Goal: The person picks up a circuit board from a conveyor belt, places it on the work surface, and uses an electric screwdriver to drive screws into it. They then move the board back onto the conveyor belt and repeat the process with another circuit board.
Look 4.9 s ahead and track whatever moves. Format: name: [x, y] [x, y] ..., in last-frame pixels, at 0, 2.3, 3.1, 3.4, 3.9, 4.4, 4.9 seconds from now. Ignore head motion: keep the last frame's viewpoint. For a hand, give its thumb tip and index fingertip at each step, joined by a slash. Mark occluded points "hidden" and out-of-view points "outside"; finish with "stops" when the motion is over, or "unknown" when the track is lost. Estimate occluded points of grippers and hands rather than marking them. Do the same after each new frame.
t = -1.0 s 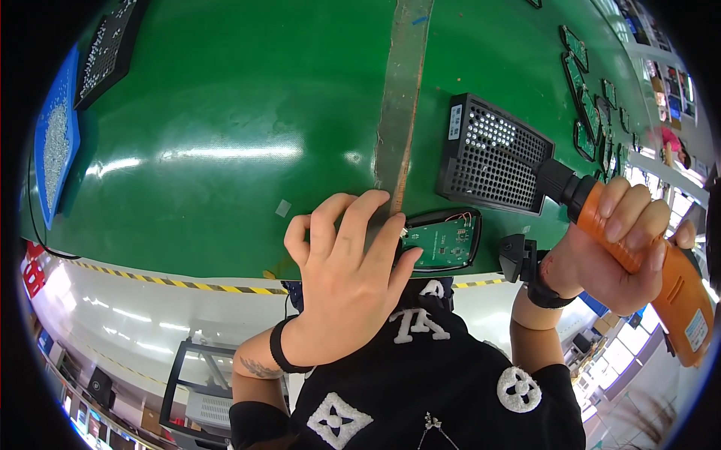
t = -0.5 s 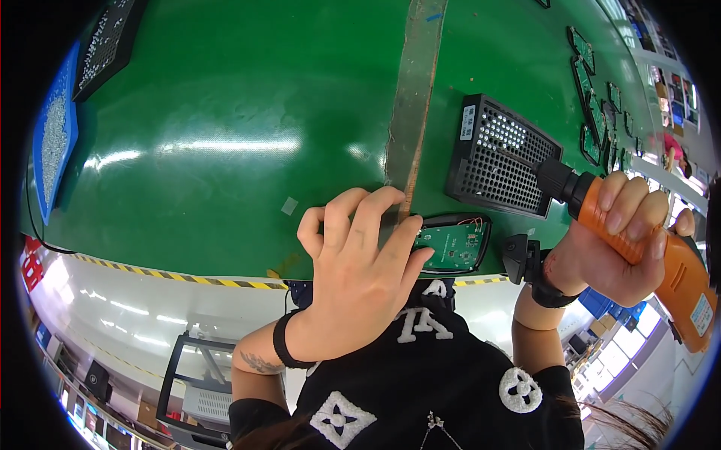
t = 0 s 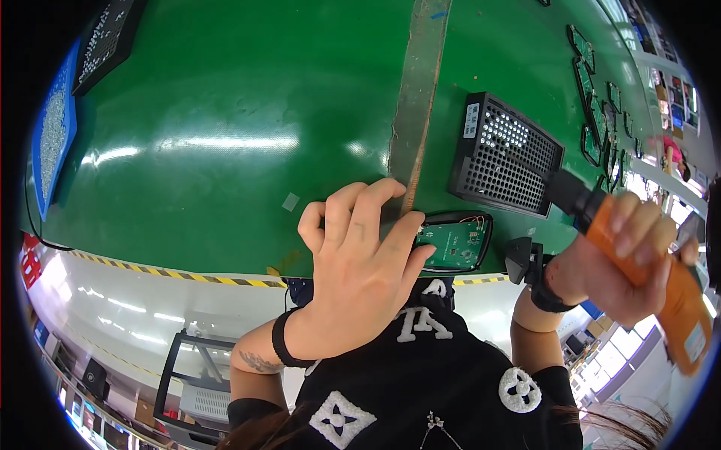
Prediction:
orange electric screwdriver: [642, 256] [540, 350] [618, 361] [634, 343] [652, 287] [657, 248] [654, 236]
green circuit board in black casing: [444, 242] hidden [449, 246] [409, 154] hidden hidden hidden
green circuit board in black casing: hidden hidden outside outside outside outside [427, 243]
right hand: [657, 273]/[693, 248] [528, 404]/[602, 372] [586, 381]/[635, 342] [629, 351]/[649, 322] [639, 250]/[658, 246] [643, 205]/[661, 201] [643, 201]/[664, 190]

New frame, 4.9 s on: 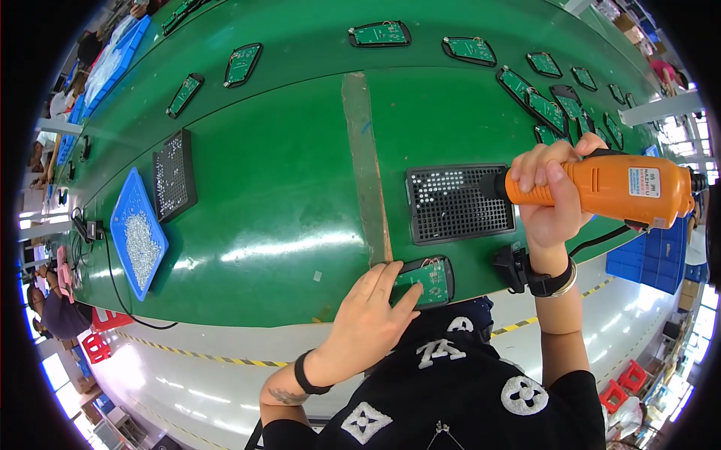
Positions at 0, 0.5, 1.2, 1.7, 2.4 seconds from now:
orange electric screwdriver: [591, 188] [588, 196] [545, 361] [537, 352] [527, 355]
left hand: [412, 317]/[417, 289] [422, 302]/[420, 280] stops
right hand: [557, 167]/[578, 139] [539, 170]/[568, 142] [511, 378]/[561, 355] [503, 375]/[552, 347] [493, 372]/[535, 352]

